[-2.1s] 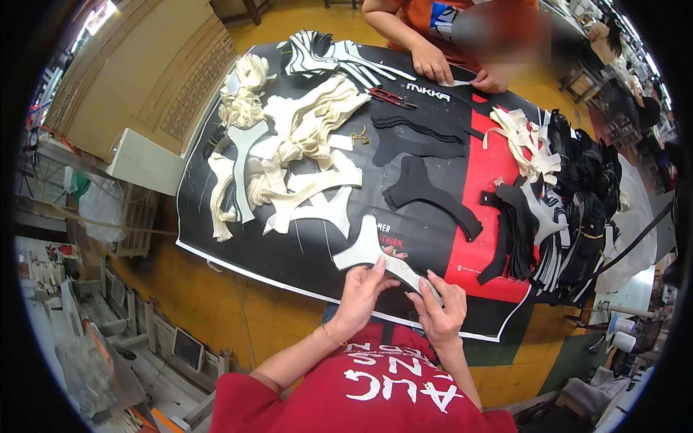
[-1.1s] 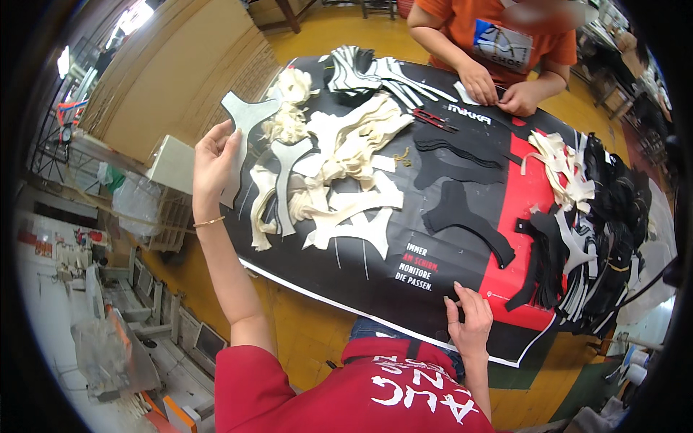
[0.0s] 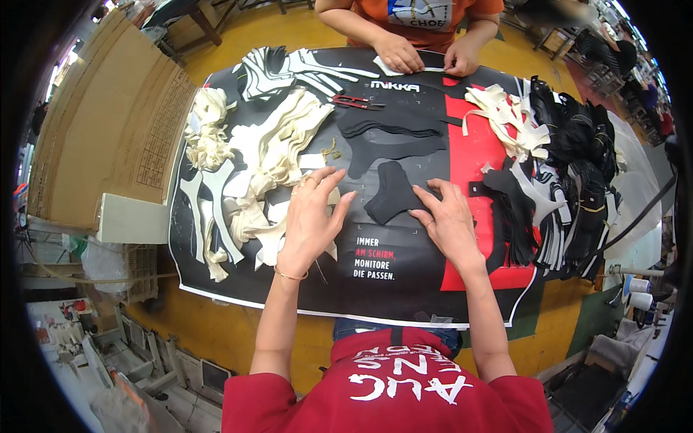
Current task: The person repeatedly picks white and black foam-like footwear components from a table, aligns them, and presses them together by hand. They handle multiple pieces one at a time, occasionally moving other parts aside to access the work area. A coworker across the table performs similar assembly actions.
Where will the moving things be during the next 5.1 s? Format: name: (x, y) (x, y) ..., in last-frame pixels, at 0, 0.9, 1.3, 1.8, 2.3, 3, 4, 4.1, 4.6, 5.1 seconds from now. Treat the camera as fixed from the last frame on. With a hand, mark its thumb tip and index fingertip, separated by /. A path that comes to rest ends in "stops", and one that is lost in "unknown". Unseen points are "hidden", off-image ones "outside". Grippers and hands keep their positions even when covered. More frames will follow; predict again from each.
white Y-shaped fabric piece: (293, 213) (295, 214) (299, 208) (270, 220) (180, 280) (431, 275) (433, 262) (436, 258) (455, 251) (454, 262)
left hand: (348, 195)/(339, 173) (334, 204)/(330, 199) (312, 216)/(316, 210) (244, 235)/(250, 227) (175, 303)/(173, 286) (411, 310)/(397, 300) (393, 187)/(387, 161) (394, 188)/(387, 164) (393, 178)/(391, 163) (401, 193)/(390, 171)
right hand: (413, 212)/(419, 186) (380, 236)/(386, 210) (326, 210)/(328, 192) (306, 234)/(299, 213) (298, 244)/(299, 217) (443, 281)/(442, 268) (436, 261)/(438, 268) (439, 258)/(439, 265) (456, 250)/(456, 255) (456, 261)/(455, 267)

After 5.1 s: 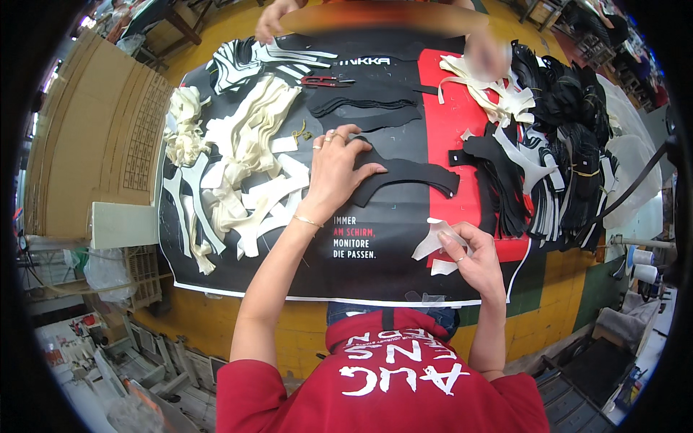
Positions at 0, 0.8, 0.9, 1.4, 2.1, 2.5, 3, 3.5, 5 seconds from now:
white Y-shaped fabric piece: (440, 237) (459, 247) (476, 243) (526, 279) (402, 242) (391, 233) (384, 226) (384, 224) (388, 218)
black Y-shaped foam piece: (381, 171) (386, 170) (397, 176) (435, 232) (379, 212) (388, 209) (400, 204) stops
left hand: (379, 168)/(366, 147) (377, 163)/(368, 157) (391, 187)/(385, 180) (438, 261)/(426, 248) (380, 236)/(372, 211) (390, 257)/(389, 224) (355, 226)/(357, 200) (360, 234)/(362, 210) (362, 236)/(368, 203)
right hand: (442, 236)/(442, 242) (466, 246)/(463, 240) (479, 246)/(476, 235) (530, 271)/(522, 268) (405, 233)/(411, 234) (388, 219)/(398, 224) (383, 205)/(396, 214) (381, 204)/(393, 215) (385, 230)/(403, 221)

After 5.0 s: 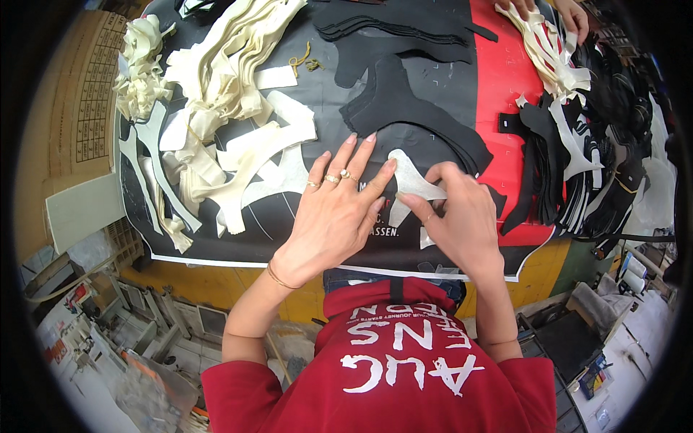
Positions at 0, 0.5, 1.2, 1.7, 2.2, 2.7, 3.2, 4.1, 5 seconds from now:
white Y-shaped fabric piece: (414, 184) (414, 183) (415, 182) (415, 183) (414, 181) (415, 184) (416, 184) (415, 185) (391, 187)
black Y-shaped foam piece: (489, 195) (489, 195) (489, 195) (489, 195) (489, 195) (489, 195) (489, 195) (489, 195) (439, 213)
left hand: (379, 203)/(391, 162) (378, 205)/(392, 161) (379, 211)/(396, 160) (379, 211)/(396, 160) (378, 211)/(393, 160) (378, 209)/(393, 160) (379, 210)/(394, 160) (375, 206)/(392, 160) (371, 204)/(379, 153)
right hand: (410, 199)/(430, 188) (393, 229)/(405, 217) (397, 223)/(404, 217) (400, 233)/(407, 214) (413, 225)/(408, 219) (419, 231)/(407, 216) (419, 219)/(413, 210) (406, 229)/(398, 218) (402, 249)/(403, 234)

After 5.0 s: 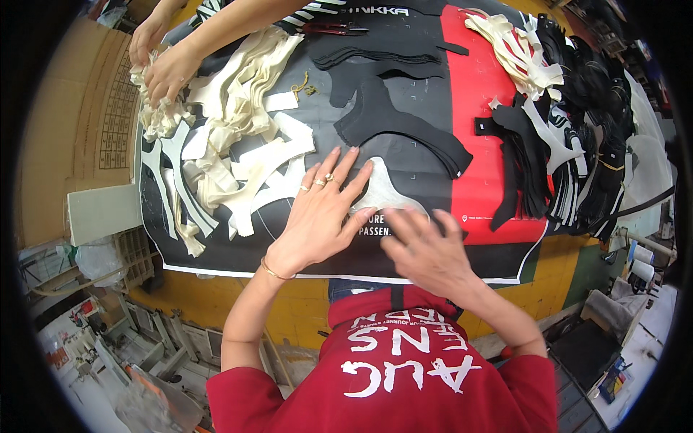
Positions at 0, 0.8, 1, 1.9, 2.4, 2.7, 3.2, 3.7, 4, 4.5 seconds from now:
left hand: (366, 209)/(371, 164) (415, 248)/(430, 208) (423, 242)/(424, 200) (423, 242)/(400, 187) (439, 251)/(429, 194) (443, 255)/(440, 196) unknown
right hand: (397, 252)/(397, 237) (446, 204)/(450, 194) (438, 198)/(444, 193) (440, 196)/(455, 203) (461, 204)/(484, 183) (463, 210)/(482, 189) (460, 210)/(478, 194) (467, 204)/(486, 202) (461, 208)/(480, 206) (426, 234)/(458, 194)

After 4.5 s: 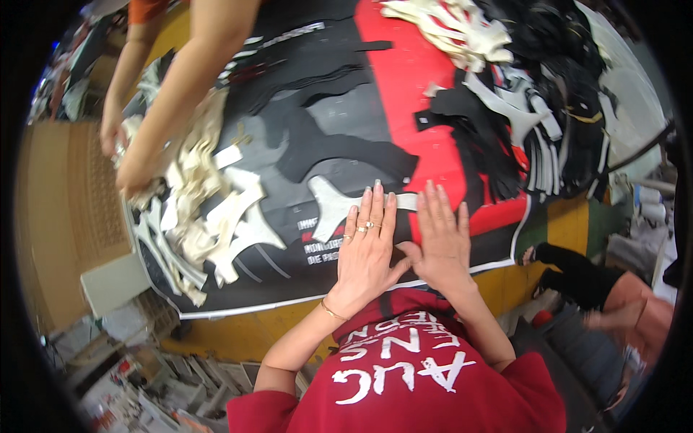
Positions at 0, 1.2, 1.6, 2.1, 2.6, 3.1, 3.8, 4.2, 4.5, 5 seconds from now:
white Y-shaped fabric piece: (338, 206) (349, 193) (344, 194) (339, 195) (366, 220) (382, 234) (375, 228) (375, 225) (397, 222) (400, 215)
left hand: (411, 257)/(387, 194) (332, 232)/(333, 213) (327, 227)/(328, 208) (332, 216)/(326, 207) (352, 230)/(343, 220) (366, 252)/(369, 247) (366, 244)/(374, 234) (361, 241)/(364, 230) (374, 241)/(377, 228) (380, 239)/(381, 224)
right hand: (400, 241)/(423, 194) (357, 230)/(344, 216) (358, 224)/(345, 210) (352, 217)/(339, 194) (364, 205)/(367, 165) (375, 185)/(378, 210) (380, 170)/(390, 166) (386, 255)/(382, 241) (392, 247)/(391, 234) (391, 243)/(391, 232)

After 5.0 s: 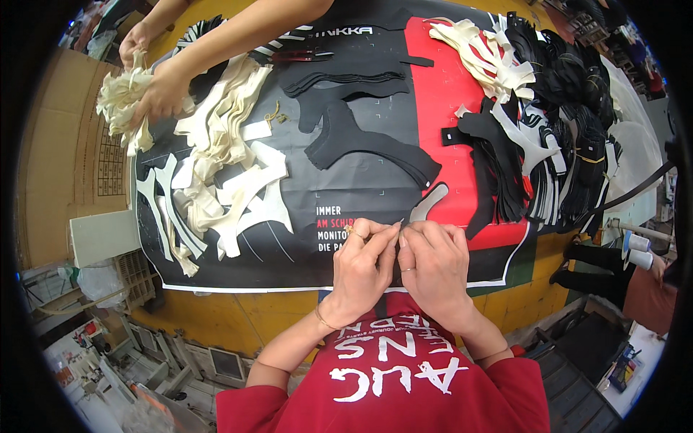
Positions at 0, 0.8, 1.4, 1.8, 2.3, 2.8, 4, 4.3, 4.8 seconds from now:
white Y-shaped fabric piece: (420, 214) (407, 221) (389, 224) (356, 227) (283, 216) (226, 207) (149, 189) stops
black Y-shaped foam piece: hidden hidden hidden (362, 208) (304, 193) hidden hidden hidden hidden
white Y-shaped fabric piece: (270, 208) (270, 208) (270, 208) (270, 208) (270, 208) (270, 208) (270, 208) (270, 208) (304, 209)
left hand: (392, 237)/(397, 223) (379, 234)/(384, 233) (377, 225)/(371, 224) (330, 225)/(340, 228) (253, 225)/(224, 200) (233, 229)/(240, 225) (290, 177)/(285, 172) (269, 201)/(261, 191) (253, 202)/(250, 189)
right hand: (403, 243)/(404, 232) (411, 242)/(410, 236) (383, 220)/(391, 212) (376, 230)/(393, 179) (329, 236)/(331, 239) (293, 263)/(289, 235) (356, 206)/(357, 191) (314, 215)/(327, 206) (334, 219)/(350, 226)

